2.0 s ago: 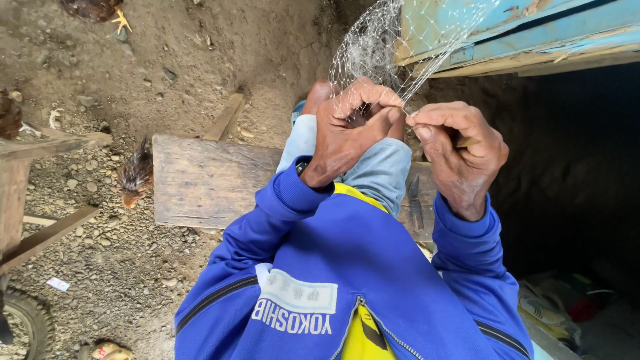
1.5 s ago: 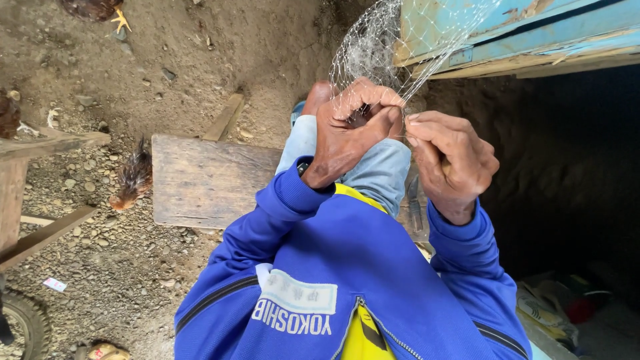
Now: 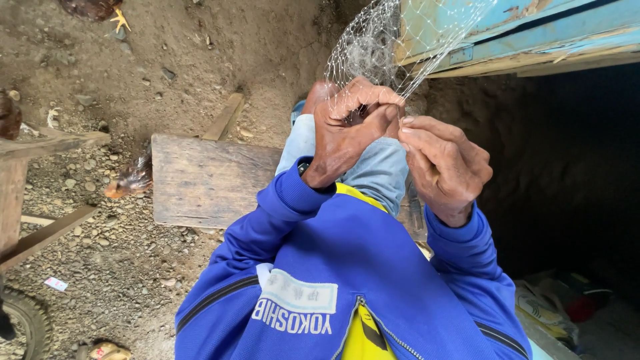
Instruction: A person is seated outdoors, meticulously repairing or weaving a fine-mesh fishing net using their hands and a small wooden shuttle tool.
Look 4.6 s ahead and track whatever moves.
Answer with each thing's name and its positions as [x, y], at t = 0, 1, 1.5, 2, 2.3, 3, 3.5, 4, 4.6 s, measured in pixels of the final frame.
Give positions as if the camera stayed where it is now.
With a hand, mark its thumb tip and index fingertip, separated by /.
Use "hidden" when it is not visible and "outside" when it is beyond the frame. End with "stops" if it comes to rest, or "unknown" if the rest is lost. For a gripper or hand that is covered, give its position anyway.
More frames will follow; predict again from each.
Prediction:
white mesh fishing net: [372, 50] [376, 48] [380, 50] [386, 56] [388, 62] [371, 46] [374, 29] [376, 35] [370, 26]
small wooden netting shuttle: [405, 135] [456, 283] [434, 283] hidden hidden hidden hidden [399, 149] [401, 149]
left hand: [400, 108]/[401, 100] [394, 102]/[406, 109] [402, 107]/[405, 112] [400, 116]/[406, 111] [413, 132]/[411, 119] [387, 88]/[393, 87] [380, 72]/[391, 70] [375, 76]/[381, 84] [354, 66]/[365, 72]
right hand: [403, 138]/[400, 135] [413, 267]/[401, 253] [400, 265]/[386, 255] [378, 212]/[366, 207] [359, 210]/[351, 204] [449, 180]/[432, 169] [453, 122]/[434, 111] [384, 122]/[383, 116] [385, 119]/[391, 119]

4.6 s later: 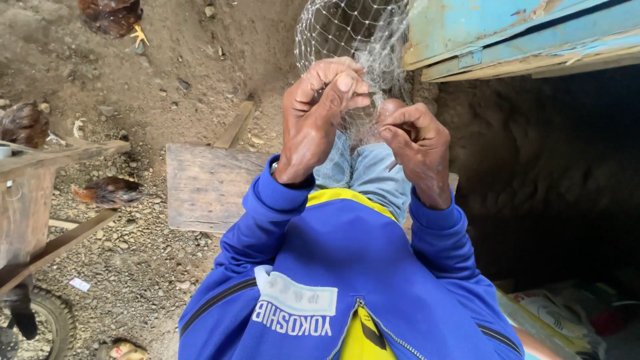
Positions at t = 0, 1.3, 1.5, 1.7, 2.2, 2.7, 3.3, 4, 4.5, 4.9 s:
white mesh fishing net: [362, 42] [366, 50] [369, 55] [376, 56] [380, 45] [376, 47] [383, 50] [374, 45] [373, 51] [374, 37]
small wooden netting shuttle: [400, 158] [476, 178] [470, 186] [447, 161] [420, 143] [405, 131] [410, 104] [587, 43] [552, 182] [528, 276]
left hand: [347, 81]/[360, 85] [359, 91]/[366, 97] [364, 96]/[372, 103] [371, 103]/[387, 111] [387, 99]/[400, 97] [383, 100]/[395, 91] [407, 110]/[410, 98] [383, 101]/[392, 86] [382, 107]/[390, 98] [399, 105]/[394, 83]
right hand: [384, 129]/[390, 128] [479, 153]/[463, 158] [483, 165]/[476, 158] [452, 142]/[453, 133] [405, 145]/[415, 134] [406, 125]/[414, 119] [420, 108]/[428, 101] outside unknown

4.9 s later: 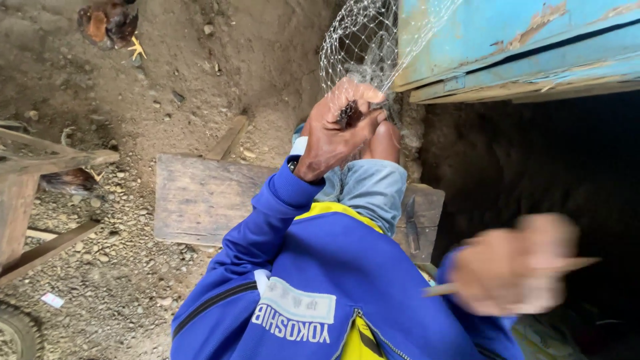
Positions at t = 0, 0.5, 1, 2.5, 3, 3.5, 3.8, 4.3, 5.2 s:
white mesh fishing net: [365, 50] [362, 59] [370, 63] [364, 63] [361, 65] [359, 66] [358, 65] [357, 62] [361, 69]
small wooden netting shuttle: [510, 277] [408, 114] hidden [441, 124] [436, 118] [432, 128] [472, 136] [562, 153] [531, 83]
left hand: [388, 114]/[383, 93] [367, 106]/[378, 99] [381, 108]/[390, 105] [376, 117]/[378, 110] [378, 122]/[379, 118] [374, 118]/[374, 123] [372, 117]/[373, 125] [366, 113]/[369, 112] [372, 123]/[373, 125]
right hand: [464, 272]/[471, 269] [412, 124]/[416, 116] [381, 133]/[388, 116] [425, 106]/[415, 107] [421, 101]/[411, 104] [410, 113]/[403, 114] [403, 123]/[400, 119] [579, 109]/[574, 129] [593, 8]/[587, 32]

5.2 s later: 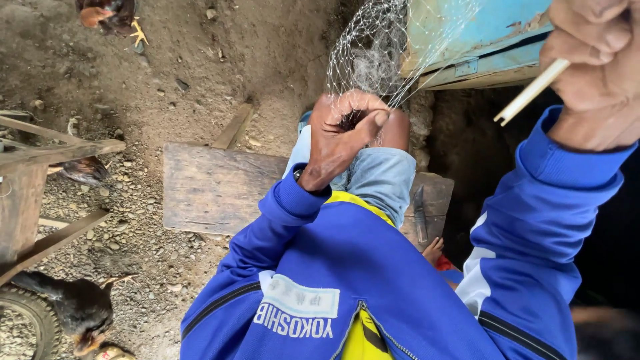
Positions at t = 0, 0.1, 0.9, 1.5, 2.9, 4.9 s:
white mesh fishing net: [373, 55] [373, 56] [358, 43] [377, 53] [372, 51] [359, 45]
small wooden netting shuttle: [555, 70] [543, 60] [534, 218] [319, 239] hidden [588, 206]
left hand: [384, 112]/[385, 115] [384, 111]/[384, 115] [365, 92]/[371, 94] [395, 135]/[390, 126] [374, 107]/[383, 109] [363, 90]/[370, 89]
right hand: outside/[622, 14] outside [518, 222]/[517, 211] [309, 246]/[287, 203] [381, 122]/[394, 103] [606, 187]/[596, 207]

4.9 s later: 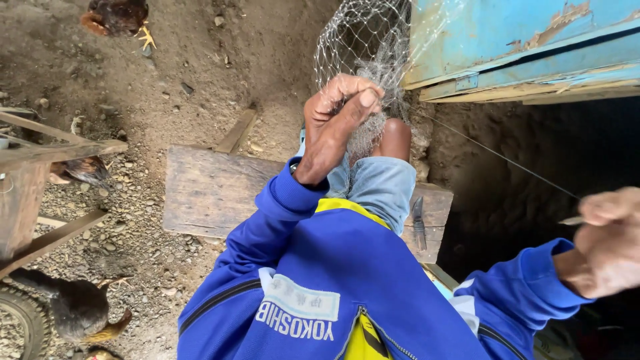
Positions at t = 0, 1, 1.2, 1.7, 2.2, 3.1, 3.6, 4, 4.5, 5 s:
white mesh fishing net: [370, 55] [377, 50] [378, 49] [382, 53] [382, 52] [377, 56] [366, 58] [377, 67] [390, 78] [397, 77]
small wooden netting shuttle: [585, 219] [572, 140] [573, 140] [515, 139] [493, 74] [454, 64] [513, 179] [507, 231] hidden hidden
left hand: [372, 97]/[379, 96] [368, 100]/[377, 98] [368, 100]/[376, 97] [369, 110]/[378, 110] [370, 113]/[378, 120] [372, 116]/[378, 121] [356, 112]/[363, 117] [371, 119]/[377, 126] [378, 126]/[387, 126] [400, 139]/[402, 122]
right hand: [602, 201]/[593, 220] [590, 127]/[600, 119] [596, 129]/[600, 118] [517, 117]/[529, 104] [468, 66]/[457, 80] [430, 90]/[416, 103] [605, 224]/[593, 211] [566, 218]/[579, 210] [412, 212]/[405, 195] [403, 220]/[397, 206]

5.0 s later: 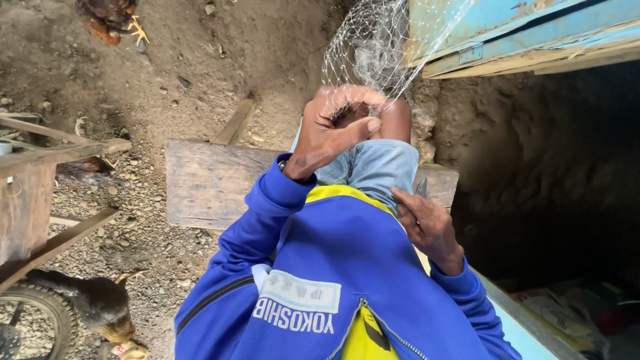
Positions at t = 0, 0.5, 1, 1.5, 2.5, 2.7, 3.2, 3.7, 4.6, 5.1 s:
white mesh fishing net: [374, 55] [367, 58] [363, 57] [357, 40] [364, 35] [369, 36] [366, 33] [369, 41] [384, 62] [374, 56]
small wooden netting shuttle: hidden hidden [318, 251] [343, 202] [401, 88] [403, 81] hidden hidden [367, 215] hidden
left hand: [381, 122]/[384, 104] [375, 117]/[377, 115] [379, 129]/[376, 121] [373, 99]/[357, 116] [383, 100]/[383, 96] [388, 99]/[390, 97] [386, 95]/[386, 100] [388, 96]/[390, 99] [389, 119]/[391, 117] [377, 100]/[378, 102]
right hand: [396, 206]/[390, 192] [376, 222]/[365, 207] [318, 254]/[300, 235] [381, 214]/[347, 193] [408, 84]/[406, 79] [390, 106]/[400, 92] [391, 236]/[376, 243] [366, 205]/[357, 201] [350, 192]/[342, 192] [375, 193]/[367, 191]

